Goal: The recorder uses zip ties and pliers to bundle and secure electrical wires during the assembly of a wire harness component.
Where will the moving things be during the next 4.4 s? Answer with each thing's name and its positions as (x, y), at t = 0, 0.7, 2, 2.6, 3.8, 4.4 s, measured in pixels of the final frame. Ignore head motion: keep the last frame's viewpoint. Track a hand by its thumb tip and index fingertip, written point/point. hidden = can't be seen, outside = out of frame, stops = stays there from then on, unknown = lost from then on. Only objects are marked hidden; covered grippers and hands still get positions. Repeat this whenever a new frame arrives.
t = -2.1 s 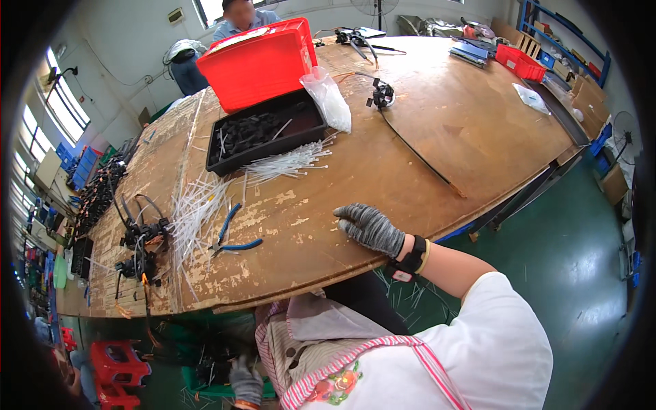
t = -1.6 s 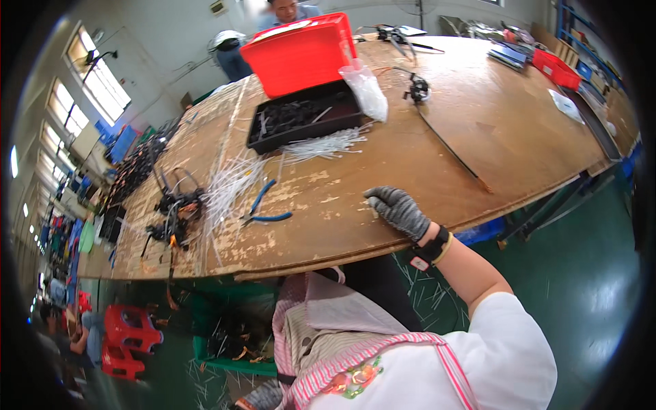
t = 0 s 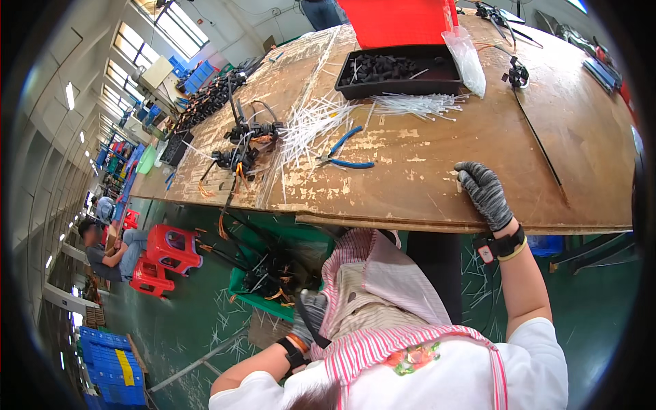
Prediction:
black switch wire harness: (266, 133) (266, 133) (268, 130) (289, 160) (300, 169) (302, 170)
left hand: (327, 309)/(327, 295) (328, 317)/(325, 308) (270, 134)/(268, 127) (301, 170)/(289, 156) (315, 176)/(300, 168) (316, 178)/(299, 173)
right hand: (464, 175)/(458, 170) (464, 174)/(459, 169) (482, 176)/(479, 174) (395, 168)/(390, 140) (357, 165)/(353, 145) (335, 163)/(339, 155)

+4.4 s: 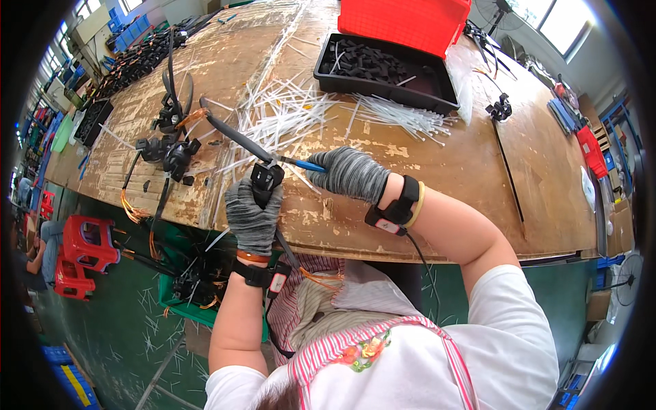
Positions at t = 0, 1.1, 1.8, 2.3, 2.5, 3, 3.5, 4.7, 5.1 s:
blue-handled cutting pliers: (299, 164) (335, 174) (301, 183) (286, 182) (283, 181) (293, 177) (301, 175) stops
black switch wire harness: (265, 180) (319, 233) (244, 208) (247, 198) (245, 200) (242, 201) (253, 212) (507, 121) (505, 115)
left hand: (281, 190)/(258, 181) (296, 280)/(290, 271) (270, 205)/(254, 195) (273, 200)/(258, 188) (271, 201)/(255, 193) (266, 201)/(249, 189) (255, 212)/(233, 196) (314, 215)/(310, 205) (331, 214)/(326, 204)
right hand: (310, 175)/(311, 163) (332, 215)/(309, 206) (319, 201)/(307, 169) (297, 195)/(282, 167) (292, 197)/(286, 181) (302, 188)/(300, 162) (398, 208)/(379, 201) (500, 137)/(500, 134) (514, 128)/(517, 135)

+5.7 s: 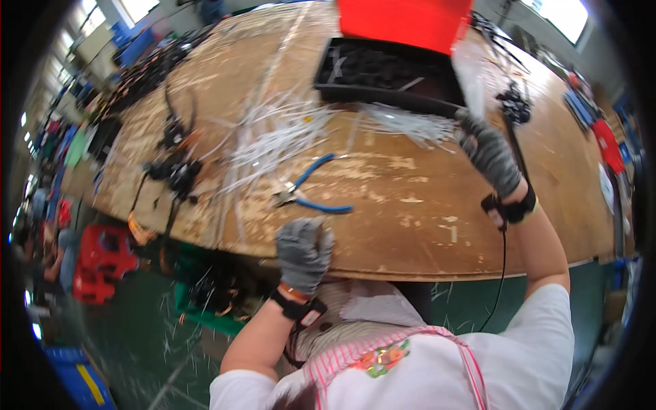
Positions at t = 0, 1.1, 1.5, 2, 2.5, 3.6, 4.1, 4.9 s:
blue-handled cutting pliers: (300, 192) (307, 184) (298, 195) (292, 202) (304, 184) (342, 159) (349, 147) (274, 193)
black switch wire harness: (184, 176) (204, 197) (245, 214) (253, 218) (248, 222) (229, 229) (236, 225) (229, 212)
left hand: (327, 232)/(322, 222) (220, 207)/(207, 191) (260, 224)/(248, 208) (270, 226)/(251, 211) (266, 234)/(243, 215) (207, 225)/(222, 217) (242, 230)/(219, 203) (246, 213)/(229, 208)
right hand: (458, 137)/(459, 117) (322, 206)/(318, 182) (311, 210)/(300, 175) (304, 211)/(288, 175) (299, 205)/(296, 192) (345, 155)/(318, 155) (333, 157)/(329, 147) (287, 202)/(266, 172)

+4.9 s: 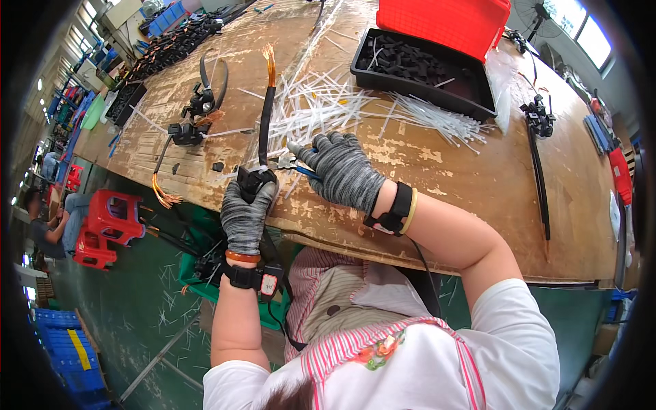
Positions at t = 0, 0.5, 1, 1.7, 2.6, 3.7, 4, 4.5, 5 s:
blue-handled cutting pliers: (303, 167) (294, 168) (308, 154) (333, 156) stops
black switch wire harness: (254, 181) (254, 179) (254, 178) (261, 186) (560, 142) (544, 132) (543, 125) stops
black switch wire harness: (186, 133) (186, 133) (186, 133) (186, 133) (186, 133) (186, 133) (186, 133) (182, 137) (196, 158)
left hand: (272, 185)/(254, 178) (273, 180)/(260, 175) (271, 181)/(258, 177) (283, 190)/(259, 169) (324, 202)/(317, 187) (331, 204)/(326, 193) (312, 193)/(310, 179) (196, 136)/(183, 121) (207, 169)/(190, 158)
right hand: (315, 178)/(297, 146) (305, 178)/(288, 145) (308, 169)/(308, 162) (308, 213)/(302, 190) (548, 152)/(545, 147) (540, 143)/(549, 146) (454, 178)/(454, 156) (351, 185)/(346, 133) (351, 181)/(351, 155)

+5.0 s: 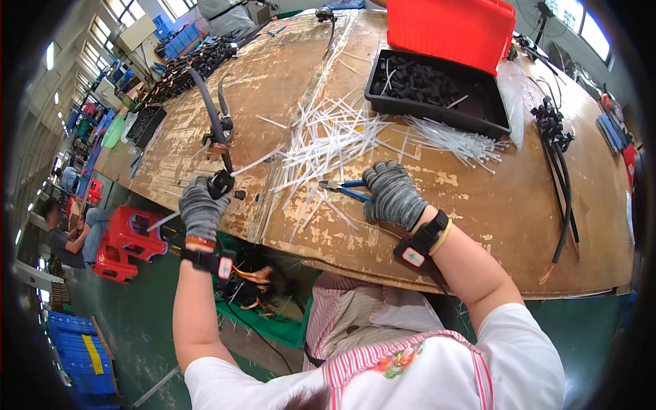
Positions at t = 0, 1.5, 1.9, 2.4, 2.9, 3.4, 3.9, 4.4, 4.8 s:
blue-handled cutting pliers: (348, 188) (334, 199) (353, 172) (332, 199) (338, 198) (339, 207) (337, 202) (335, 189) (355, 195)
black switch wire harness: (219, 184) (296, 209) (296, 210) (323, 235) (311, 219) (298, 217) stops
left hand: (230, 195)/(213, 185) (312, 214)/(297, 200) (314, 216)/(295, 206) (313, 236)/(324, 226) (333, 225)/(311, 208) (319, 220)/(299, 209) (320, 221)/(299, 210) (322, 223)/(304, 213) (318, 221)/(300, 206)
right hand: (369, 207)/(370, 181) (347, 210)/(336, 176) (351, 190)/(349, 181) (342, 219)/(317, 219) (332, 221)/(331, 199) (348, 219)/(339, 191) (350, 216)/(336, 188) (337, 208)/(339, 192) (352, 206)/(352, 180)

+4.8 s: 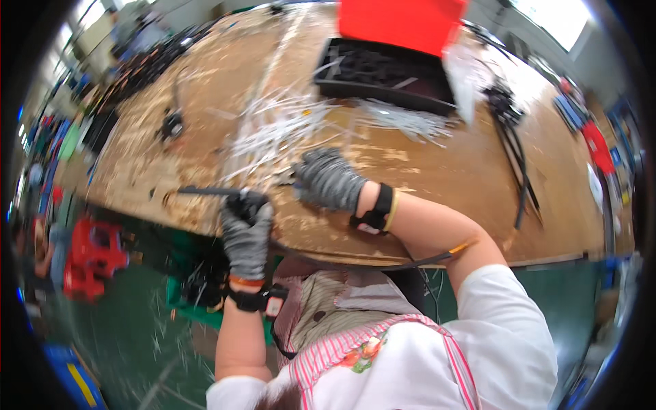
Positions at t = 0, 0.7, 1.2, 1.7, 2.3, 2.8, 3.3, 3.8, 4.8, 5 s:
blue-handled cutting pliers: (300, 180) (295, 181) (292, 181) (292, 181) (292, 181) (292, 181) (295, 185) (297, 191) (286, 183) (284, 181)
black switch wire harness: (246, 205) (424, 160) (547, 124) (511, 117) (497, 102) stops
black switch wire harness: (171, 126) (171, 126) (171, 126) (171, 126) (171, 126) (171, 126) (171, 126) (168, 137) (251, 202) (252, 201)
white zip tie offcut: hidden (365, 179) (329, 159) (330, 160) (328, 171) (334, 160) (346, 133) stops
left hand: (265, 209)/(246, 197) (384, 188)/(365, 136) (317, 214)/(312, 199) (318, 219)/(315, 209) (323, 223)/(321, 215) (329, 219)/(326, 208) (146, 123)/(133, 112) (174, 146)/(162, 139) (269, 209)/(244, 201) (273, 208)/(247, 200)
right hand: (298, 192)/(296, 166) (416, 231)/(400, 191) (541, 141)/(538, 129) (500, 129)/(499, 125) (481, 120)/(479, 102) (454, 135)/(453, 112) (307, 217)/(295, 169) (319, 204)/(306, 171) (300, 197)/(288, 165) (298, 190)/(284, 166)

